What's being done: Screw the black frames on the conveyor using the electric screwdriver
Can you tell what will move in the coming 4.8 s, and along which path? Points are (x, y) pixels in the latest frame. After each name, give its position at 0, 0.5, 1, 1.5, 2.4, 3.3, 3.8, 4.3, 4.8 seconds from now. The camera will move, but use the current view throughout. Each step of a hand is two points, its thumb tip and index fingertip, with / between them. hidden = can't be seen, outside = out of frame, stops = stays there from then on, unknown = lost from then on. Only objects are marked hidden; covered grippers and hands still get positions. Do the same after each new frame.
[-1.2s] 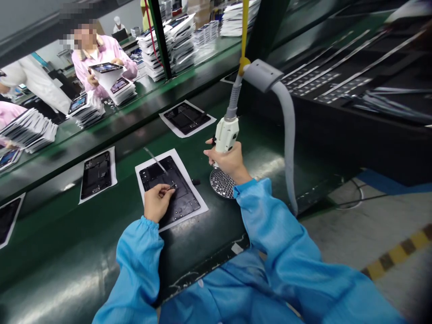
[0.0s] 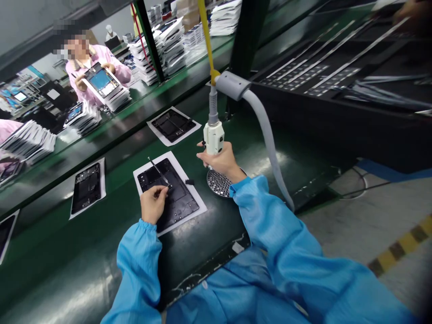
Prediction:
white electric screwdriver: (213, 140) (223, 136) (224, 135) (225, 134) (180, 173) (183, 177) (219, 144) (220, 143) (216, 145)
black tablet frame with white sheet: (168, 193) (168, 193) (168, 193) (168, 193) (159, 184) (160, 183) (167, 187) stops
small circuit board with ribbon cable: (163, 178) (168, 193) (177, 206) (176, 206) hidden hidden (175, 196) stops
left hand: (167, 188)/(168, 189) (171, 201)/(171, 202) (177, 216)/(179, 216) (178, 220)/(180, 219) (179, 208)/(184, 202) (179, 209)/(185, 203) (183, 215)/(185, 213) (181, 212)/(181, 208) (180, 213)/(180, 209)
right hand: (198, 154)/(200, 149) (201, 155)/(203, 149) (203, 155)/(204, 151) (203, 155)/(205, 151) (163, 189)/(165, 183) (165, 193)/(164, 184) (193, 165)/(195, 157) (199, 159)/(201, 153) (198, 159)/(200, 154)

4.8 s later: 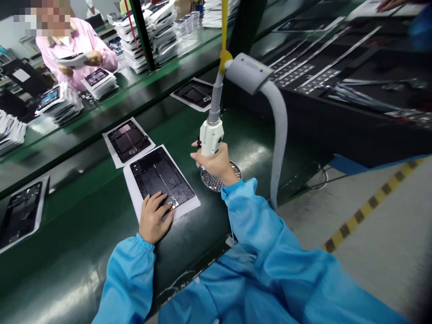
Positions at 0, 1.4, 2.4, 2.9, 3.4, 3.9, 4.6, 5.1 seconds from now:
white electric screwdriver: (211, 139) (170, 172) (171, 178) (181, 161) (218, 138) (212, 140) (210, 142) (206, 142)
left hand: (172, 210)/(172, 206) (175, 208)/(175, 199) (175, 208)/(174, 200) (171, 207)/(171, 197) (172, 211)/(171, 203) (172, 211)/(171, 203) (171, 212)/(170, 204) (158, 207)/(156, 202)
right hand: (192, 154)/(193, 148) (152, 193)/(153, 183) (149, 200)/(153, 188) (159, 186)/(160, 175) (191, 156)/(195, 148) (188, 157)/(192, 151) stops

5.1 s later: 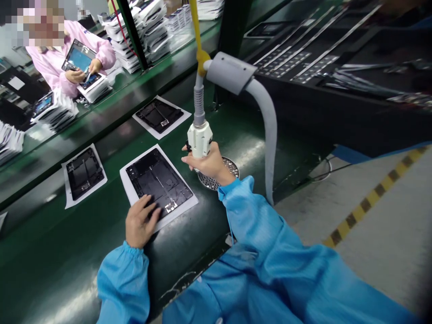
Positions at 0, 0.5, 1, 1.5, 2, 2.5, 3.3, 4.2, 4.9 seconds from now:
white electric screwdriver: (199, 141) (201, 142) (199, 145) (198, 149) (199, 146) (207, 142) (214, 137) (215, 137) (187, 162)
black tablet frame with white sheet: (159, 184) (160, 185) (128, 174) (109, 152) stops
black tablet frame with white sheet: (84, 174) (84, 174) (84, 174) (73, 174) (74, 178) (136, 169) (165, 179) (165, 179) (156, 179)
small circuit board with ribbon cable: (165, 196) (165, 196) (131, 185) hidden hidden hidden hidden hidden hidden
left hand: (155, 209)/(154, 205) (146, 208)/(137, 220) (103, 191)/(98, 199) (87, 188)/(87, 183) (78, 195)/(81, 190) (135, 208)/(142, 202) (167, 202)/(164, 198) (171, 207)/(172, 208) (173, 206)/(178, 202)

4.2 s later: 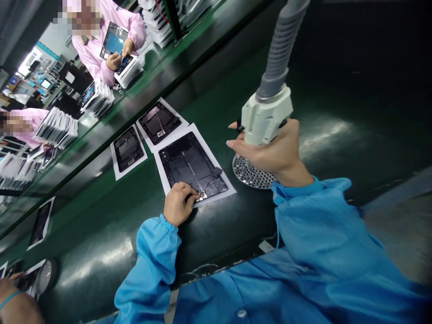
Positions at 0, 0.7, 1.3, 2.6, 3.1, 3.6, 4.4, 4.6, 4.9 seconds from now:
white electric screwdriver: (265, 117) (221, 150) (208, 163) (260, 118) (253, 120) (260, 120) (200, 160) stops
black tablet frame with white sheet: (192, 167) (186, 164) (183, 168) (187, 164) (188, 164) (186, 165) (178, 166) stops
left hand: (197, 195)/(198, 196) (199, 194)/(205, 192) (203, 195)/(209, 191) (200, 192)/(193, 178) (200, 192)/(192, 180) (201, 192)/(193, 180) (200, 194)/(201, 191) stops
right hand: (229, 141)/(234, 138) (190, 173)/(191, 163) (185, 182)/(186, 172) (222, 144)/(225, 134) (219, 144)/(223, 136) (218, 146)/(222, 136) (173, 184)/(175, 172) stops

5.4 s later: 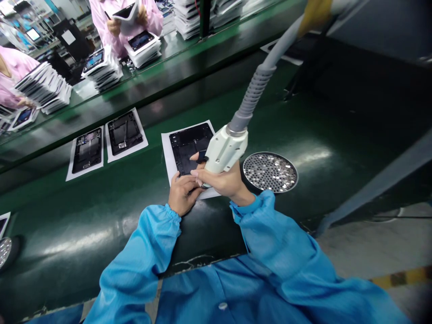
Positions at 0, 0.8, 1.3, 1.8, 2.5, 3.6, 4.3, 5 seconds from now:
white electric screwdriver: (225, 150) (225, 152) (217, 156) (220, 161) (252, 145) (200, 159) (195, 148) (294, 113)
black tablet frame with white sheet: (193, 154) (193, 155) (192, 157) (193, 158) (203, 160) (161, 109) stops
black tablet frame with white sheet: (125, 132) (125, 132) (125, 132) (125, 132) (125, 132) (93, 141) (112, 139) (209, 165)
left hand: (202, 187)/(202, 188) (203, 187)/(202, 187) (207, 192)/(201, 177) (206, 191)/(201, 178) (178, 180)/(169, 185) (99, 166)/(104, 161) (115, 154)/(115, 153) (217, 195)/(214, 193)
right hand: (190, 171)/(193, 161) (191, 173)/(194, 166) (192, 172)/(194, 165) (192, 174)/(194, 164) (212, 157)/(216, 155) (192, 167)/(198, 170) (189, 164)/(187, 155) (249, 133)/(255, 128)

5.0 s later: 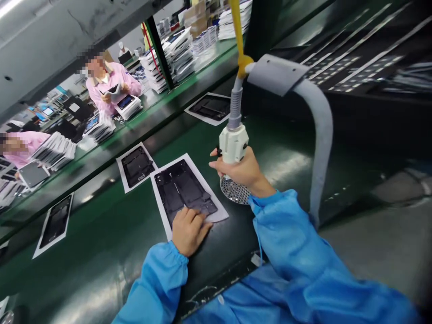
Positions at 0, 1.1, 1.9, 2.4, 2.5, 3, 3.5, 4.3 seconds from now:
white electric screwdriver: (233, 145) (230, 150) (236, 150) (235, 150) (235, 150) (237, 151) (215, 166) (202, 182)
black tablet frame with white sheet: (185, 195) (185, 191) (187, 191) (187, 191) (187, 191) (187, 191) (182, 186) (179, 185)
small circuit board with ribbon cable: (182, 200) (186, 197) (185, 200) (190, 200) (190, 200) (192, 200) (191, 193) (186, 187)
left hand: (206, 219)/(204, 217) (196, 220)/(200, 218) (194, 212)/(195, 213) (196, 212)/(199, 214) (196, 212)/(199, 214) (199, 214)/(199, 215) (196, 213)/(199, 207) (197, 214)/(200, 208)
right hand: (208, 163)/(213, 158) (211, 165)/(212, 160) (209, 169)/(215, 163) (208, 169)/(213, 164) (207, 169)/(214, 164) (209, 170)/(215, 165) (189, 185)/(193, 178) (181, 199)/(180, 189)

